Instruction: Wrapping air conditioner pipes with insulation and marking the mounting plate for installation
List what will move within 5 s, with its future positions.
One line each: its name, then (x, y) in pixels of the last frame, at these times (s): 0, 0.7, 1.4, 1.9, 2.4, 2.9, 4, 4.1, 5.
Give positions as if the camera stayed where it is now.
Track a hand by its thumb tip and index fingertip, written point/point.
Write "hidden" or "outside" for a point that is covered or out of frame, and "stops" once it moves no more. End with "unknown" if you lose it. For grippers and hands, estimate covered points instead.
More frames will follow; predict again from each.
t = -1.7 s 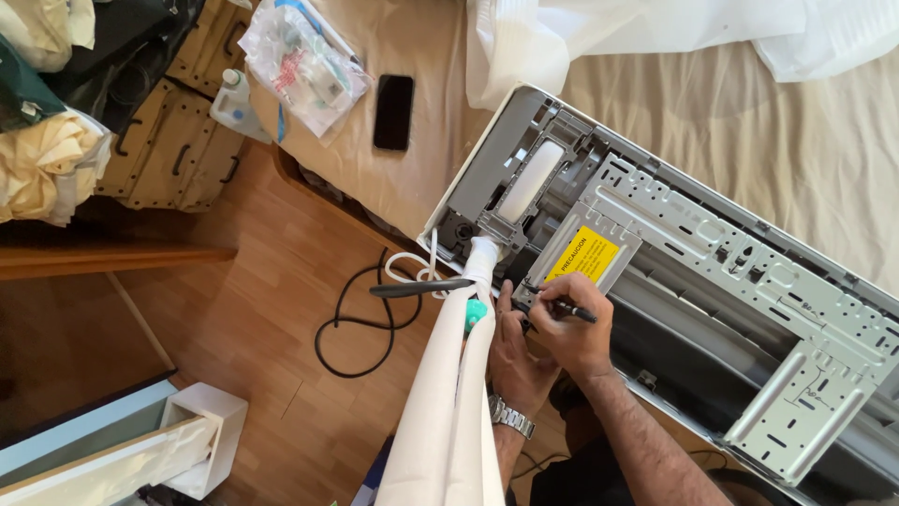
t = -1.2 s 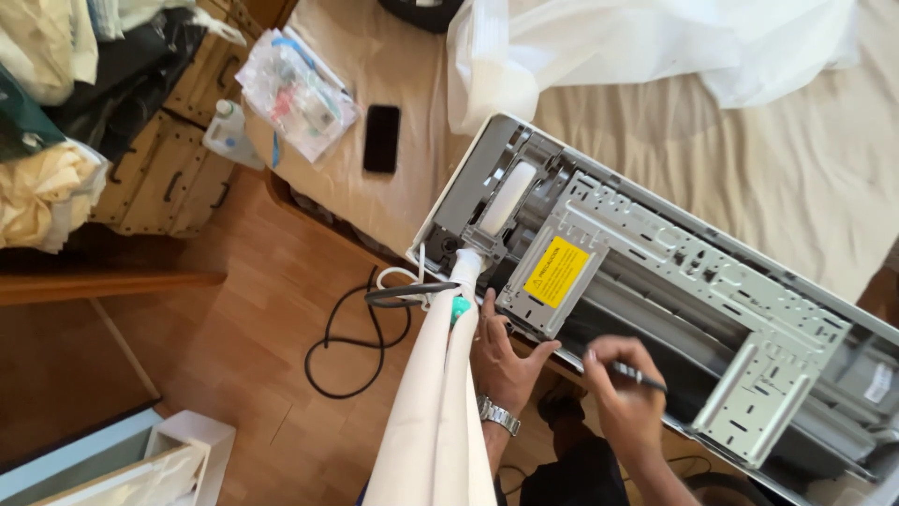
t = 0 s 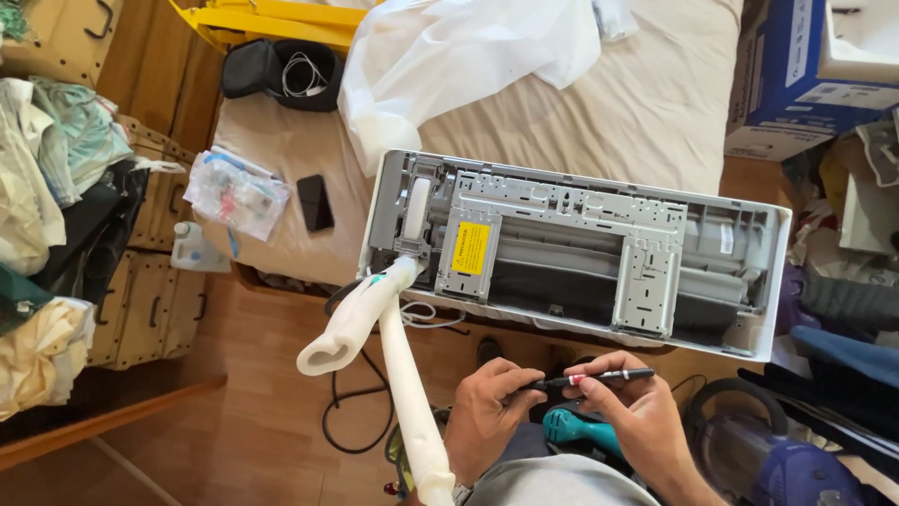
black marker pen: (601, 377) (601, 367) (599, 365) (690, 371) (806, 388) (858, 324) (771, 284) (784, 280) (735, 312)
small black marker cap: (539, 384) (561, 383) (561, 378) (653, 373) (763, 397) (813, 332) hidden hidden (709, 337)
U-shaped metal mounting plate: (567, 211) (567, 211) (567, 211) (567, 211) (569, 212) (645, 211) (630, 226) (635, 225) (637, 219)
left hand: (543, 392)/(545, 376) (567, 388)/(562, 383) (565, 386)/(559, 381) (611, 388)/(588, 343) (706, 304)/(626, 254) (803, 329)/(683, 245) (508, 291)/(498, 279) (505, 290)/(497, 280) (706, 336)/(702, 364)
right hand: (579, 380)/(578, 377) (574, 372)/(572, 375) (573, 367)/(571, 375) (693, 363)/(686, 366) (805, 376)/(793, 380) (859, 315)/(844, 319) (740, 283)/(742, 286) (754, 279)/(773, 278) (714, 327)/(703, 326)

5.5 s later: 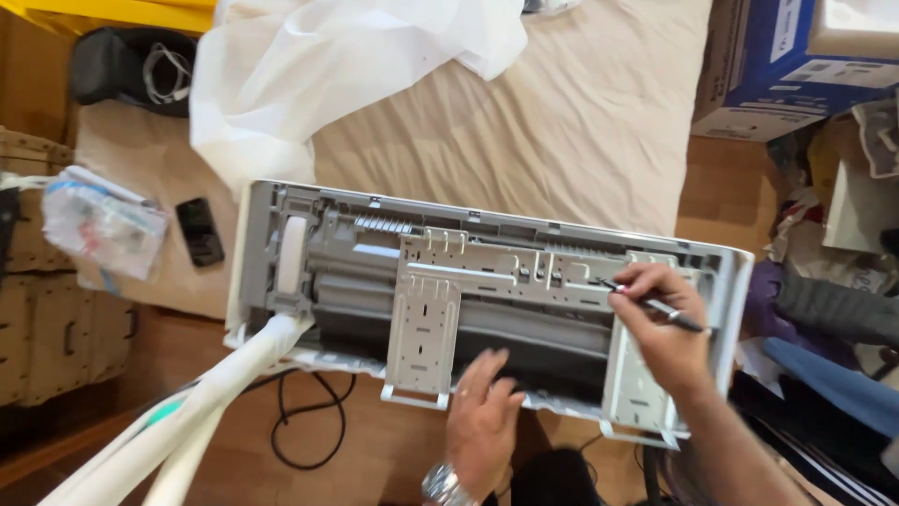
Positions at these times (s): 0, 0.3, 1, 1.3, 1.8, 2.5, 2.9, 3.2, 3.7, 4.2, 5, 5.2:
black marker pen: (652, 305) (588, 275) (578, 272) (575, 271) (576, 271) (577, 273) (576, 272) (575, 273) (592, 275) (673, 310) (629, 308) (627, 305)
small black marker cap: (538, 371) (525, 317) stops
left hand: (518, 390)/(512, 386) (523, 318)/(521, 321) (520, 319)/(518, 325) (521, 320)/(519, 323) (521, 321)/(519, 324) (522, 319)/(519, 324) (522, 320)/(520, 323) (522, 319)/(519, 324) (524, 320)/(521, 323) stops
right hand: (612, 297)/(631, 300) (554, 267)/(566, 272) (549, 265)/(553, 269) (546, 263)/(551, 268) (548, 262)/(552, 268) (546, 263)/(552, 269) (548, 262)/(552, 268) (546, 262)/(552, 270) (561, 262)/(567, 268) (641, 291)/(649, 298) (604, 291)/(609, 298) (604, 287)/(609, 294)

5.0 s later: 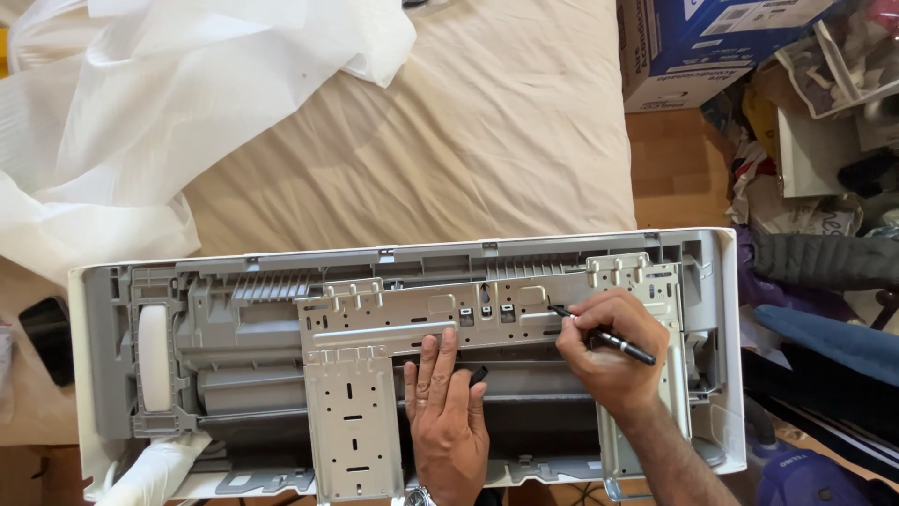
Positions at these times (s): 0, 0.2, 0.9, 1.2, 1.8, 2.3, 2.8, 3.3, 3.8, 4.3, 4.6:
black marker pen: (607, 337) (604, 333) (672, 341) (626, 336) (624, 331) (628, 332) (636, 331) (688, 349) (727, 389) (712, 411) (715, 407)
right hand: (570, 319)/(578, 329) (568, 314)/(577, 323) (635, 312)/(647, 324) (589, 309)/(603, 321) (588, 305)/(596, 317) (591, 307)/(599, 317) (602, 305)/(608, 313) (648, 314)/(656, 320) (688, 353)/(700, 369) (673, 375)/(692, 390) (679, 371)/(696, 385)

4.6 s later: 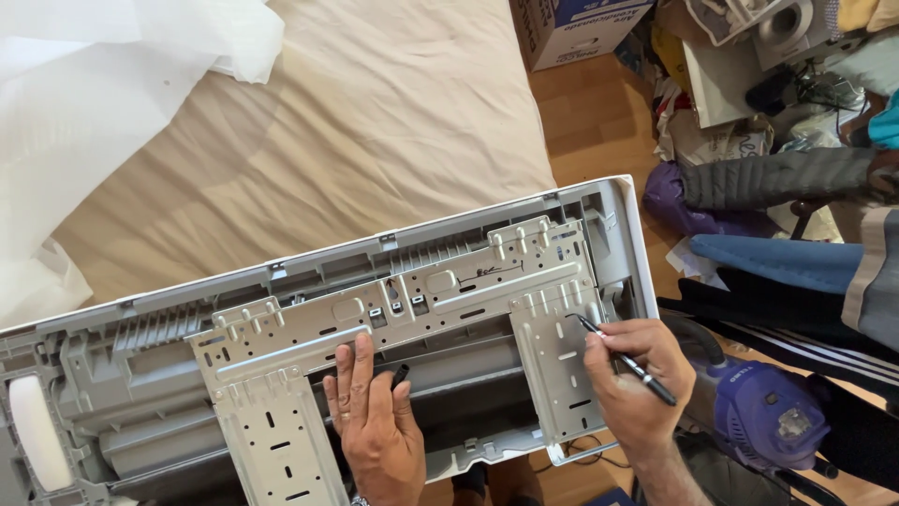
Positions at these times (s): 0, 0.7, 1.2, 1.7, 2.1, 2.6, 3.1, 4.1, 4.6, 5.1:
black marker pen: (628, 361) (638, 397) (652, 393) (620, 384) (612, 383) (622, 382) (626, 381) (658, 412) (702, 450) (700, 453)
right hand: (592, 332)/(608, 343) (603, 368)/(613, 381) (615, 360)/(624, 375) (578, 359)/(594, 372) (575, 358)/(590, 373) (583, 359)/(597, 371) (588, 355)/(600, 370) (616, 382)/(628, 393) (658, 416)/(670, 432) (651, 416)/(668, 430)

